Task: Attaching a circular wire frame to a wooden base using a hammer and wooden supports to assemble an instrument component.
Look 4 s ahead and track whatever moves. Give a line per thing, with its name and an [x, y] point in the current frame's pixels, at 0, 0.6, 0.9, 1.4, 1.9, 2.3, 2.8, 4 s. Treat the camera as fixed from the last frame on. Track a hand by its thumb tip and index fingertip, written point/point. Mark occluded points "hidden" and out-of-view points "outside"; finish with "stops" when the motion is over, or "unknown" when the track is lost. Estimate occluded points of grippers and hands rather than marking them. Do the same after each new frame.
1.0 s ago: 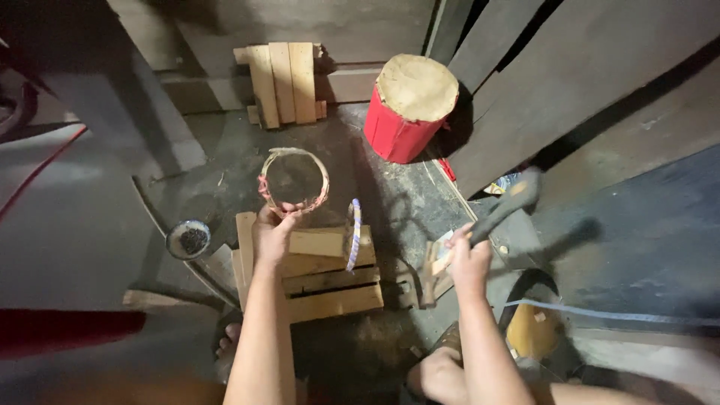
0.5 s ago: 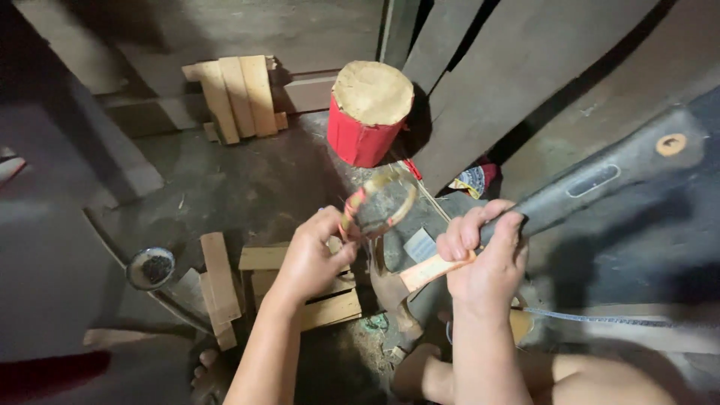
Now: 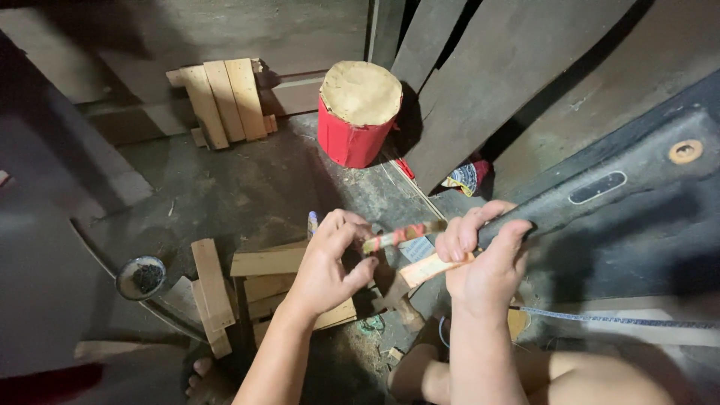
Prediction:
bamboo hoop with red ties: [403, 237] [393, 218] [391, 208] [377, 206] [399, 227] [397, 213] [372, 218] [373, 214]
claw hammer with black grip: [531, 219] [532, 217] [537, 219] [535, 226] [542, 225] [546, 218] [548, 225] [562, 231]
left hand: [377, 259]/[371, 244] [376, 246]/[367, 250] [361, 239]/[364, 248] [338, 226]/[356, 243] [369, 242]/[367, 253] [390, 239]/[393, 228] [349, 234]/[367, 257] [384, 254]/[383, 245]
right hand: [533, 222]/[491, 214] [549, 217]/[499, 212] [565, 218]/[514, 215] [568, 223]/[515, 227] [579, 217]/[524, 223] [580, 212]/[527, 219] [585, 221]/[530, 224] [605, 242]/[548, 226]

